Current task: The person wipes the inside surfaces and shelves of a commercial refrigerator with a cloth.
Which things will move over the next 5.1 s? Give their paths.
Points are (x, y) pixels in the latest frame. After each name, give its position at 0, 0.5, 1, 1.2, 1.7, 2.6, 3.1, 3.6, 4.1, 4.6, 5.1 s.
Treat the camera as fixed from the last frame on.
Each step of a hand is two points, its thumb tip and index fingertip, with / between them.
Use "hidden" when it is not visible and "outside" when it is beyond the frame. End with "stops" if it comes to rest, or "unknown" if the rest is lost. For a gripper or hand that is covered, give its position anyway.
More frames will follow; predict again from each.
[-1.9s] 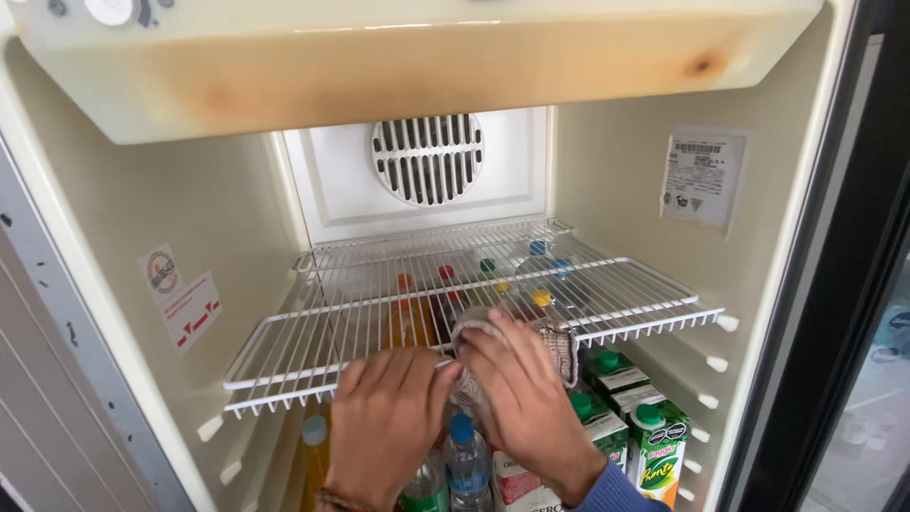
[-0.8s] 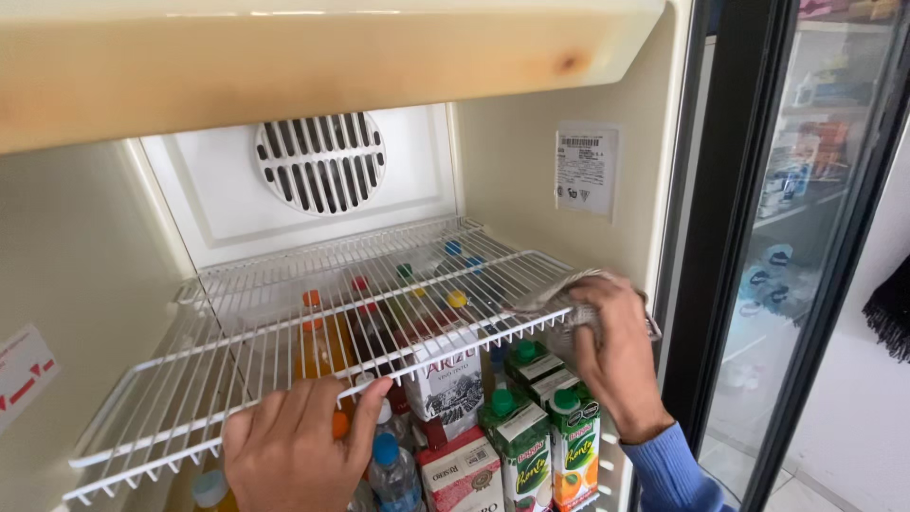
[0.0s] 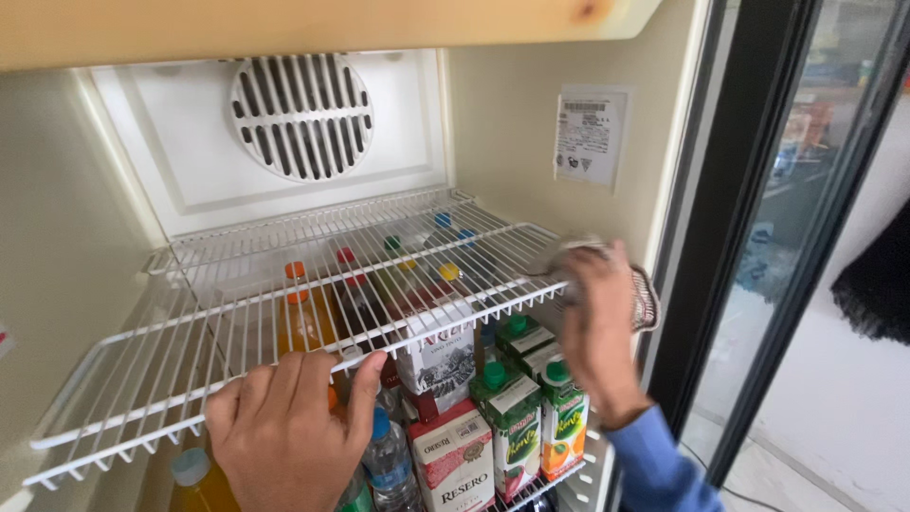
beige knitted cleaning cloth: (604, 282) (492, 294) (543, 293) (440, 353) (457, 338) (119, 388) (346, 256) (541, 222) (495, 252) (576, 107) (549, 201)
left hand: (383, 353)/(328, 394) (377, 356)/(330, 406) (402, 368)/(342, 370) (429, 400)/(361, 311) (422, 342)/(428, 318) (139, 416)/(34, 360) (336, 315)/(317, 314) (494, 288)/(439, 322) (508, 316)/(443, 340) (521, 312)/(449, 336) (516, 312)/(448, 350)
right hand: (585, 317)/(542, 273) (518, 321)/(486, 315) (538, 331)/(530, 286) (426, 380)/(418, 339) (507, 327)/(494, 304) (160, 447)/(142, 409) (335, 254)/(332, 221) (484, 280)/(522, 295) (494, 256)/(497, 246) (575, 162)/(563, 145) (557, 243)/(531, 227)

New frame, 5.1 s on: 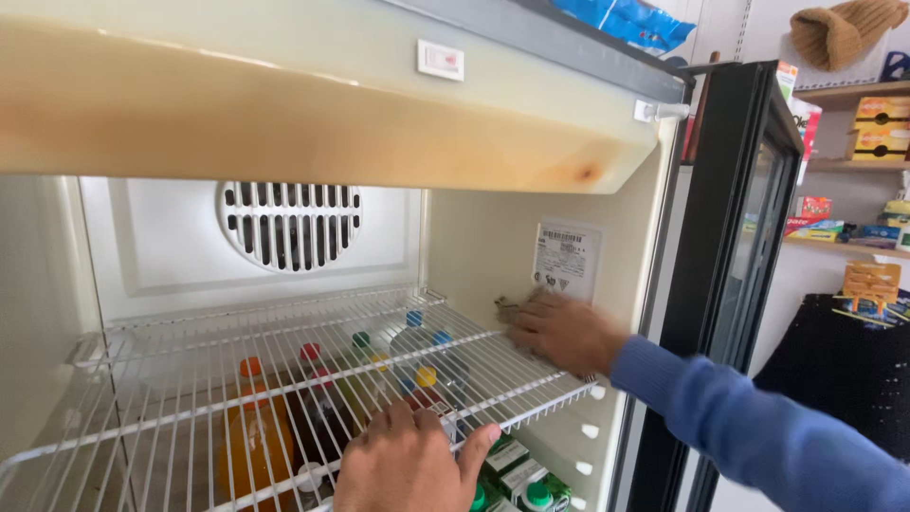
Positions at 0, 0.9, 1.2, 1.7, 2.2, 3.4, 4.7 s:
beige knitted cleaning cloth: (518, 310) (513, 307) (568, 244) (561, 278) (563, 321) (515, 165) (456, 171)
left hand: (498, 427)/(424, 470) (494, 424)/(426, 451) (497, 419)/(426, 446) (495, 422)/(424, 453) (497, 420)/(421, 441) (389, 403)/(325, 454) (275, 260)/(243, 190)
right hand: (525, 351)/(500, 333) (535, 337)/(514, 337) (601, 292)/(555, 261) (608, 322)/(554, 304) (577, 357)/(546, 341) (535, 201)/(559, 141) (409, 240)/(450, 160)

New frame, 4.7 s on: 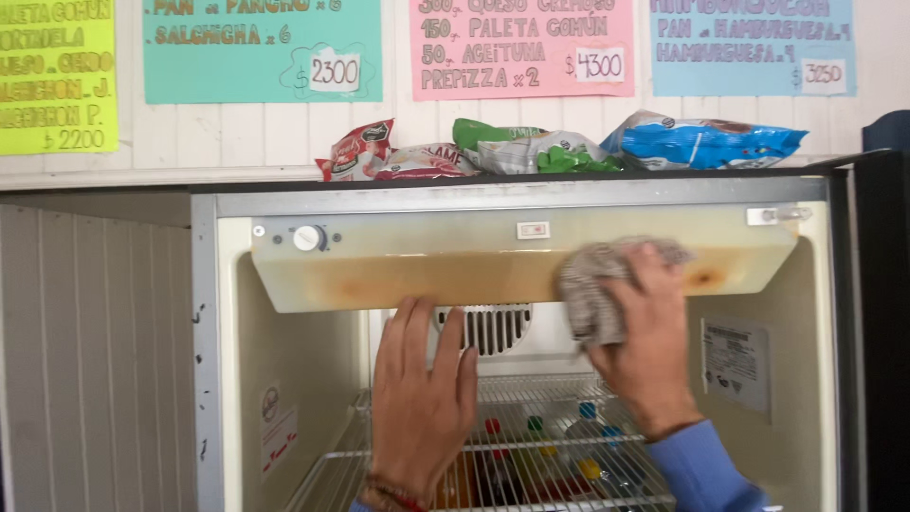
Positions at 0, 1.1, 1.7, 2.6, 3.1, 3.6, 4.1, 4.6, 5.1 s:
beige knitted cleaning cloth: (604, 284) (505, 278) (593, 270) (433, 275) (345, 304) (412, 292) (403, 296) (623, 288) (557, 283)
left hand: (472, 352)/(459, 313) (495, 419)/(476, 400) (504, 425)/(484, 409) (481, 426)/(463, 420) (479, 440)/(463, 419) (486, 445)/(465, 427) (480, 441)/(458, 434) (492, 452)/(472, 443) (502, 451)/(480, 435)
right hand: (570, 338)/(597, 277) (488, 327)/(481, 267) (557, 309)/(586, 236) (387, 306)/(391, 243) (331, 330)/(281, 308) (376, 332)/(363, 273) (372, 326)/(338, 303) (628, 316)/(593, 287) (523, 322)/(526, 267)

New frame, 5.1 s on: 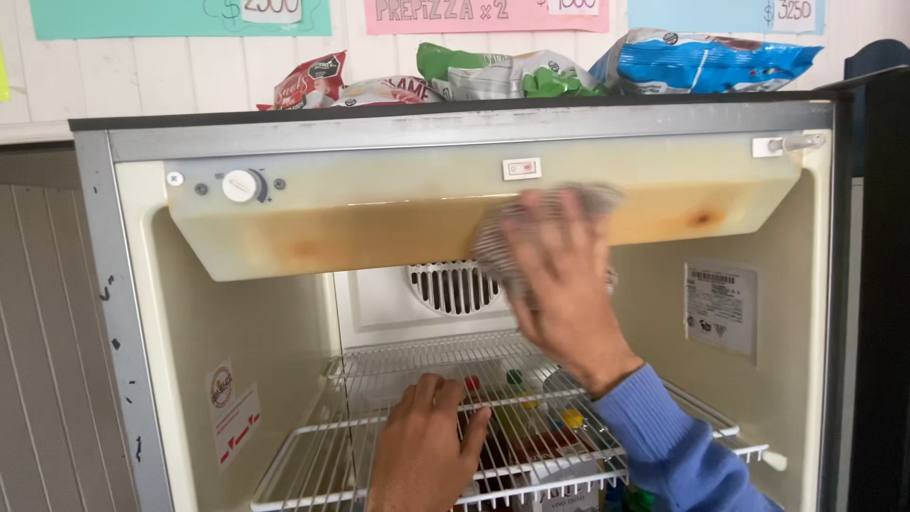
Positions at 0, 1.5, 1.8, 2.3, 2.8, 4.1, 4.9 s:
beige knitted cleaning cloth: (540, 235) (705, 268) (590, 442) (509, 422) (548, 458) (372, 365) (279, 360)
left hand: (485, 409)/(461, 395) (508, 418)/(484, 425) (509, 408)/(492, 422) (544, 418)/(525, 391) (560, 459)/(521, 484) (386, 392)/(405, 360) (289, 420)/(278, 379)
right hand: (504, 277)/(508, 218) (709, 328)/(738, 238) (593, 448)/(570, 410) (504, 470)/(489, 461) (565, 453)/(559, 470) (496, 443)/(501, 457) (483, 460)/(489, 488)

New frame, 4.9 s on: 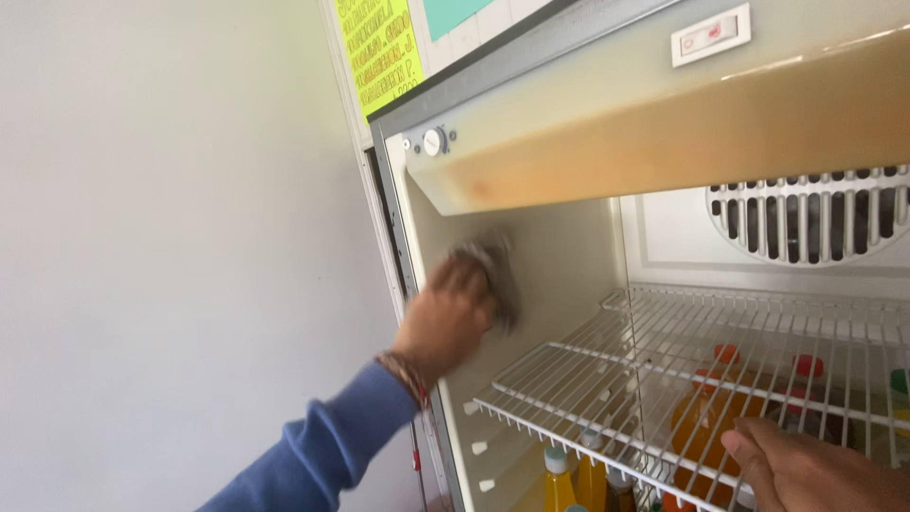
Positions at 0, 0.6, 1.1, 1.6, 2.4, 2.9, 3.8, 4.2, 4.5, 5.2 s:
beige knitted cleaning cloth: (488, 277) (520, 278) (518, 259) (488, 286) (463, 357) (466, 295) (453, 287) (415, 205) (425, 224) (451, 263)
left hand: (488, 322)/(490, 292) (535, 311)/(528, 288) (533, 284)/(535, 257) (492, 313)/(507, 283) (465, 393)/(482, 372) (459, 343)/(471, 311) (468, 312)/(473, 275) (445, 244)/(436, 218) (461, 258)/(448, 242) (497, 260)/(502, 214)
right hand: (716, 436)/(730, 472) (705, 432)/(719, 458) (710, 442)/(730, 483) (710, 441)/(732, 486) (711, 439)/(722, 469) (723, 438)/(750, 492) (734, 437)/(743, 469) (732, 438)/(749, 483) (736, 441)/(741, 450) (765, 444)/(773, 448)

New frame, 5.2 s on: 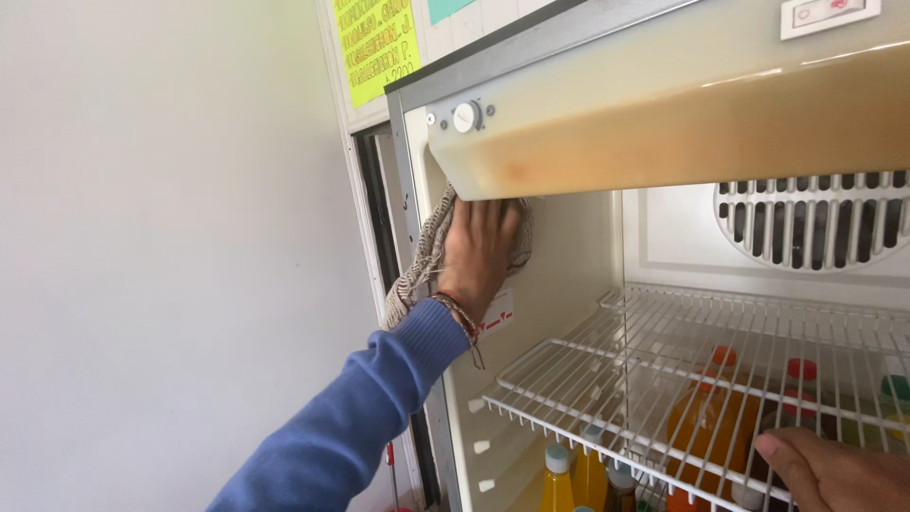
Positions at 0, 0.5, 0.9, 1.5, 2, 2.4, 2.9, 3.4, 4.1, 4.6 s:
beige knitted cleaning cloth: (452, 245) (402, 224) (417, 224) (404, 369) (513, 263) (461, 334) (422, 275) (410, 363) (405, 219) (607, 174)
left hand: (500, 245)/(509, 196) (469, 234)/(454, 185) (479, 246)/(476, 196) (461, 366)/(475, 349) (503, 223)/(530, 221) (469, 356)/(512, 308) (471, 271)/(483, 239) (470, 363)/(487, 345) (419, 217)/(409, 199) (612, 220)/(611, 195)
right hand: (756, 437)/(761, 441) (738, 427)/(743, 446) (743, 430)/(745, 440) (723, 431)/(739, 484) (724, 423)/(740, 479) (726, 430)/(745, 482) (733, 431)/(736, 457) (721, 426)/(727, 447) (724, 428)/(731, 450) (732, 432)/(742, 456)

